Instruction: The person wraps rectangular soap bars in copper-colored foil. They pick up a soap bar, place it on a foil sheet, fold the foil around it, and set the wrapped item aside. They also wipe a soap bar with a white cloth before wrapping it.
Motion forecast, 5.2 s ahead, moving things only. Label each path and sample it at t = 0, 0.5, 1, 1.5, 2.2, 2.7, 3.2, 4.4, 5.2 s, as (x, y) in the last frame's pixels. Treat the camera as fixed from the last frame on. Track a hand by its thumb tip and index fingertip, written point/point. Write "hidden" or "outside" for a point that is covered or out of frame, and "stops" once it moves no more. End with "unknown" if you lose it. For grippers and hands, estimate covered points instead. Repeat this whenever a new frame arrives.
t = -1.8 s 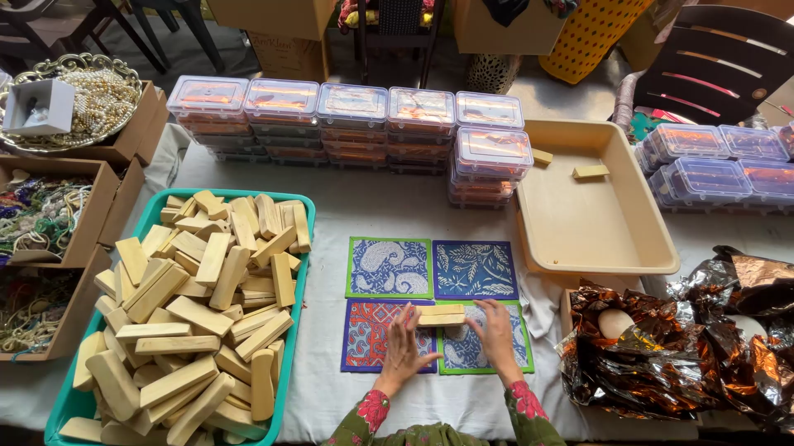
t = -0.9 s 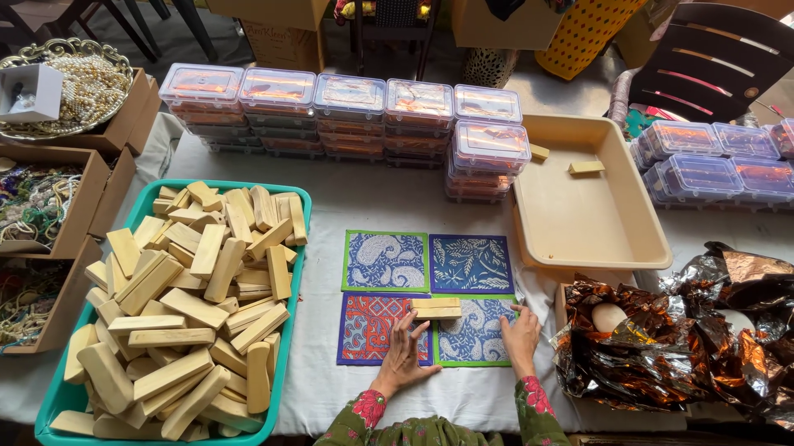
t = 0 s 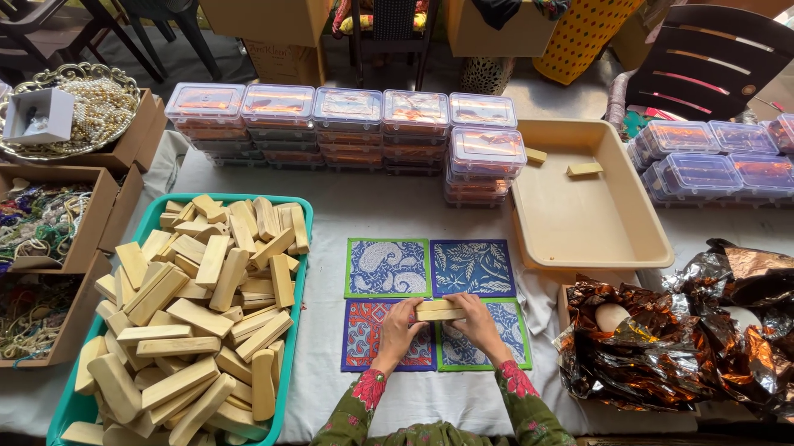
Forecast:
copper and silver foil sheet: hidden hidden (619, 355) (630, 336) (640, 324) (624, 327) (610, 328) (620, 343) (466, 318)
left hand: (427, 323)/(420, 298) (434, 331)/(404, 295) (420, 321)/(407, 299) (418, 321)/(406, 300) (419, 322)/(406, 302) (420, 322)/(407, 301) (419, 323)/(407, 301) (418, 323)/(406, 303) (442, 334)/(430, 306)
right hand: (449, 323)/(445, 297) (477, 319)/(490, 289) (602, 375)/(604, 359) (635, 361)/(643, 358) (660, 356)/(662, 361) (627, 350)/(677, 327) (616, 325)/(646, 280) (654, 366)/(664, 356) (441, 380)/(437, 357)

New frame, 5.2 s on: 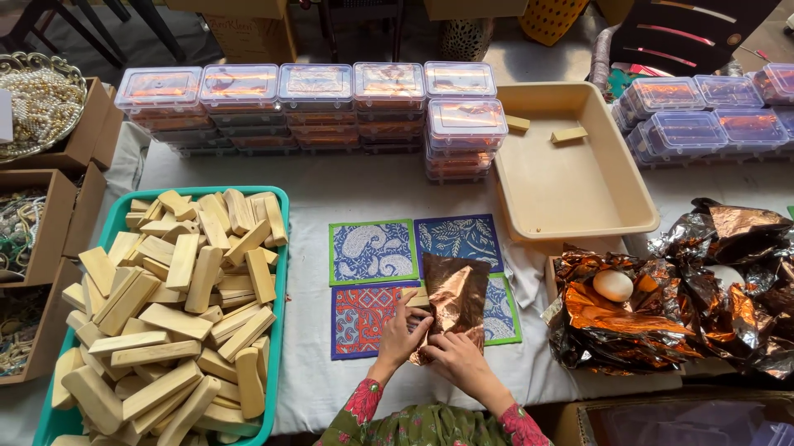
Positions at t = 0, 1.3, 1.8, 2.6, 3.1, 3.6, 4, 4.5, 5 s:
stack of pale yellow bars: (419, 299) (419, 299) (419, 299) (419, 299) (419, 299) (432, 297) (455, 290) (422, 298) (424, 302)
copper and silver foil sheet: (453, 301) (421, 308) (425, 308) (412, 303) (368, 270) (398, 279) (393, 278) (428, 274) (419, 280)
round white stone: (613, 285) (658, 281) (590, 301) stops
left hand: (430, 319)/(415, 291) (392, 321)/(390, 312) (392, 321)/(389, 311) (387, 319)/(358, 302) (401, 290)/(391, 265) (372, 306)/(377, 283) (396, 318)/(384, 288) (425, 319)/(383, 295) (399, 321)/(387, 301)
right hand: (431, 365)/(425, 343) (650, 279)/(678, 264) (578, 303)/(605, 286) (449, 318)/(461, 291) (447, 327)/(457, 294) (434, 316)/(438, 273) (454, 309)/(468, 274) (430, 308)/(435, 281) (428, 314)/(431, 286)

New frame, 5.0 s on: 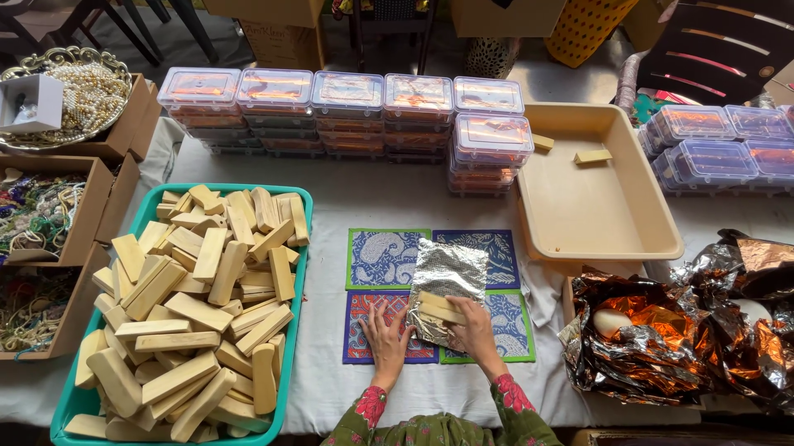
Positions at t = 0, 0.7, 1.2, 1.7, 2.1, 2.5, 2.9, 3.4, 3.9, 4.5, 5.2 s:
copper and silver foil sheet: (448, 284) (448, 284) (448, 284) (431, 285) stops
left hand: (414, 326)/(403, 305) (427, 331)/(421, 290) (426, 331)/(399, 294) (417, 328)/(405, 301) (422, 331)/(411, 305) (423, 346)/(419, 333) (417, 336)/(413, 331) (431, 333)/(427, 308) (427, 320)/(425, 312) (422, 310)/(418, 300) (427, 322)/(413, 291)
right hand: (444, 322)/(449, 294) (456, 333)/(453, 304) (451, 329)/(440, 301) (457, 326)/(447, 295) (459, 324)/(449, 294) (459, 323)/(451, 296) (459, 324)/(450, 289) (452, 328)/(445, 296) (450, 327)/(448, 304) (447, 312)/(448, 304) (448, 311)/(444, 299)

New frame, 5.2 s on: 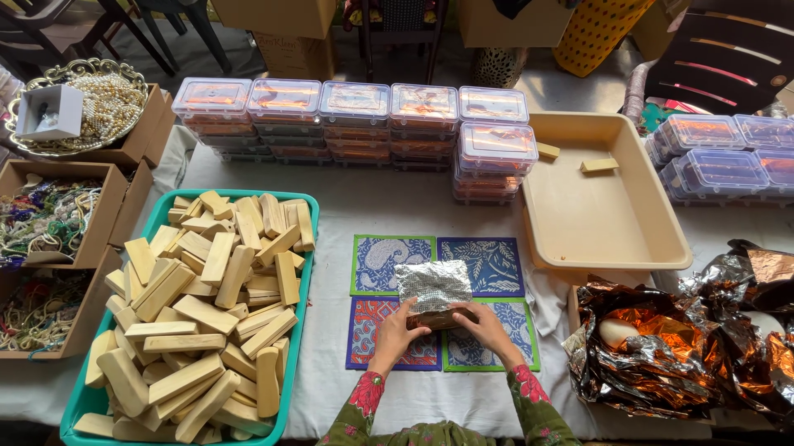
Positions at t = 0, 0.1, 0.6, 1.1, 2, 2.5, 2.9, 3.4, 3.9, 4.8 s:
copper and silver foil sheet: (434, 292) (434, 294) (435, 296) (437, 297) (441, 295) (442, 293) (444, 300) (438, 307) stops
left hand: (431, 331)/(417, 299) (429, 331)/(419, 306) (423, 324)/(417, 314) (424, 319)/(418, 307) (434, 328)/(440, 317) (433, 332)/(439, 309) (429, 332)/(433, 301) (431, 340)/(431, 317) (431, 342)/(432, 318) (422, 344)/(424, 316)
right hand: (452, 319)/(448, 308) (459, 315)/(461, 304) (461, 312)/(463, 311) (463, 311)/(464, 311) (445, 332)/(444, 314) (446, 334)/(442, 305) (447, 338)/(441, 306) (450, 339)/(443, 312) (456, 346)/(462, 302) (452, 341)/(445, 315)

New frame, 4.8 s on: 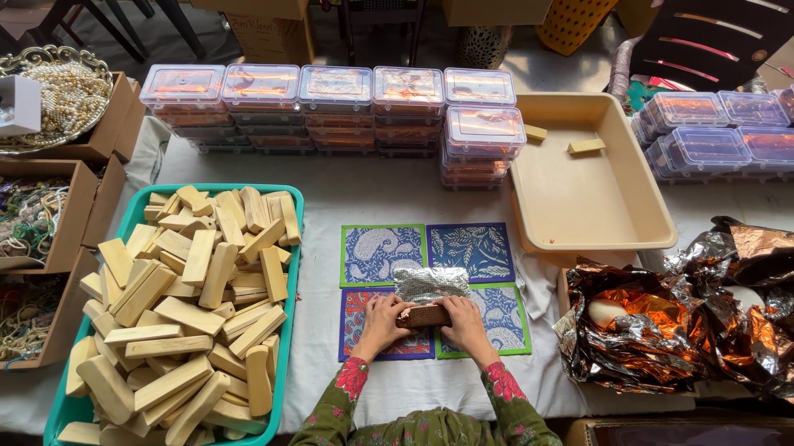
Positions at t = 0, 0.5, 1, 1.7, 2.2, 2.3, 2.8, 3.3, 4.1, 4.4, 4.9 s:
copper and silver foil sheet: (431, 296) (429, 295) (431, 295) (429, 310) (437, 308) (436, 308) (436, 306) (440, 310) (442, 307) (443, 308) (442, 317)
left hand: (413, 332)/(414, 304) (404, 303)/(390, 283) (412, 315)/(405, 289) (428, 343)/(422, 318) (434, 338)/(430, 307) (428, 332)/(429, 307) (429, 327)/(422, 314) (438, 323)/(440, 315) (437, 321)/(442, 316) (436, 325)/(443, 321) (437, 333)/(447, 331)
right hand: (443, 328)/(435, 302) (441, 327)/(435, 302) (443, 327)/(437, 302) (441, 339)/(436, 302) (441, 335)/(440, 310) (441, 334)/(440, 310) (436, 325)/(457, 277) (454, 309)/(444, 302) stops

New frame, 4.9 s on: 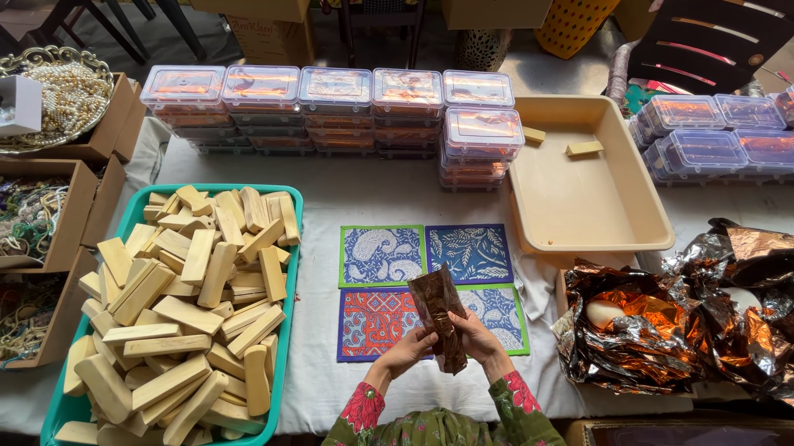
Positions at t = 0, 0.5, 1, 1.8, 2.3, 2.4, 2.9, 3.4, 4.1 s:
copper and silver foil sheet: (440, 318) (422, 320) (424, 315) (440, 310) (429, 316) (429, 317) (414, 319) (428, 317) (430, 318)
left hand: (436, 334)/(446, 332) (416, 343)/(401, 296) (413, 312)/(407, 309) (432, 325)/(428, 306) (431, 324)/(426, 304) (430, 326)/(425, 305) (390, 333)/(379, 306) (426, 329)/(421, 307) (417, 334)/(416, 305)
right hand: (451, 312)/(438, 305) (440, 321)/(441, 318) (436, 310)/(439, 300) (450, 295)/(455, 277) (432, 322)/(433, 299) (433, 325)/(432, 300) (442, 326)/(433, 301) (442, 327)/(432, 302) (452, 327)/(439, 301)

